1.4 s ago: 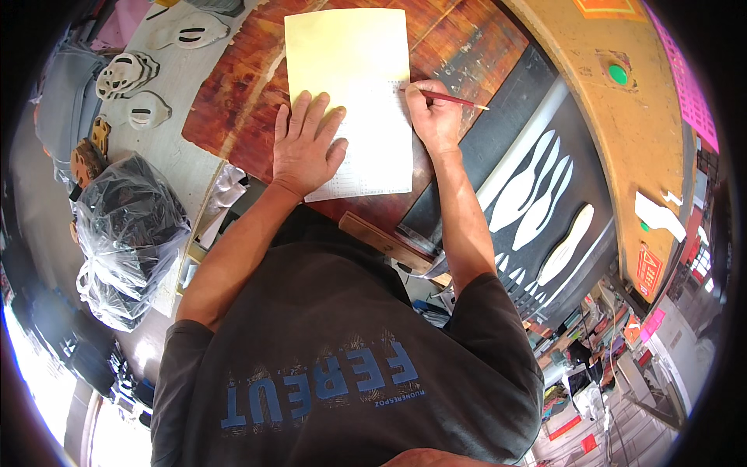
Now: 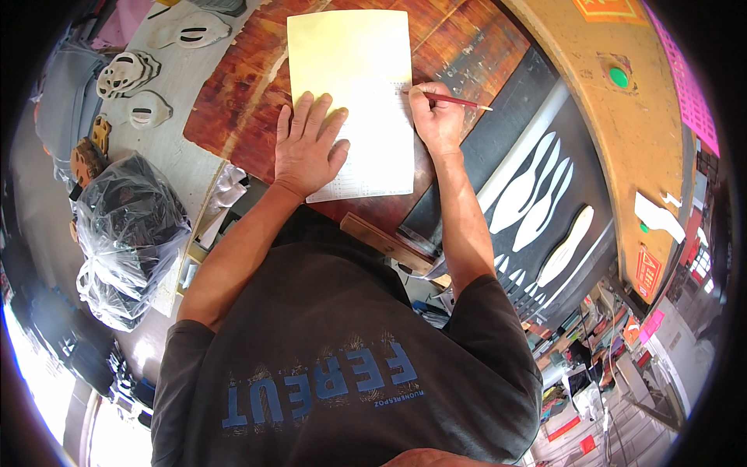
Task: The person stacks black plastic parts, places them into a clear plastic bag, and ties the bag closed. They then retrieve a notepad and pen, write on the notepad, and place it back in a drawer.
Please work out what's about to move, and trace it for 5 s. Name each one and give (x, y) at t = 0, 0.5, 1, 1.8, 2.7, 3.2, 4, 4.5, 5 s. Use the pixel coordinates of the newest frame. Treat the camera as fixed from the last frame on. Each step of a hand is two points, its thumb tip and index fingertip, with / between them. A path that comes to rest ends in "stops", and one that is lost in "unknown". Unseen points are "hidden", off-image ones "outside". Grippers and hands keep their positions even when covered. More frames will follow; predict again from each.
red pen: (448, 99) (458, 103) (469, 94) (471, 83) (470, 82) (484, 101) (473, 101) stops
right hand: (413, 90)/(415, 93) (422, 88)/(422, 90) (434, 79)/(432, 84) (438, 68)/(435, 79) (438, 69)/(436, 80) (447, 82)/(446, 83) (438, 86)/(438, 86) stops

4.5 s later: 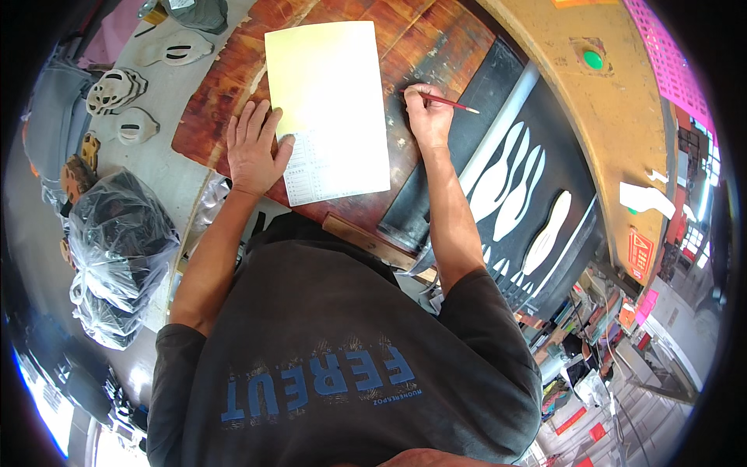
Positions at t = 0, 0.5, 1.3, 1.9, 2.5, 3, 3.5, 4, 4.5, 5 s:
red pen: (442, 100) (443, 100) (415, 103) (388, 104) (385, 103) (387, 103) (390, 102) (418, 105) stops
right hand: (408, 89)/(409, 91) (409, 90)/(410, 92) (376, 91)/(375, 96) (356, 99)/(356, 99) (354, 100)/(353, 98) (354, 100)/(353, 99) (357, 98)/(355, 99) (386, 96)/(386, 95) stops

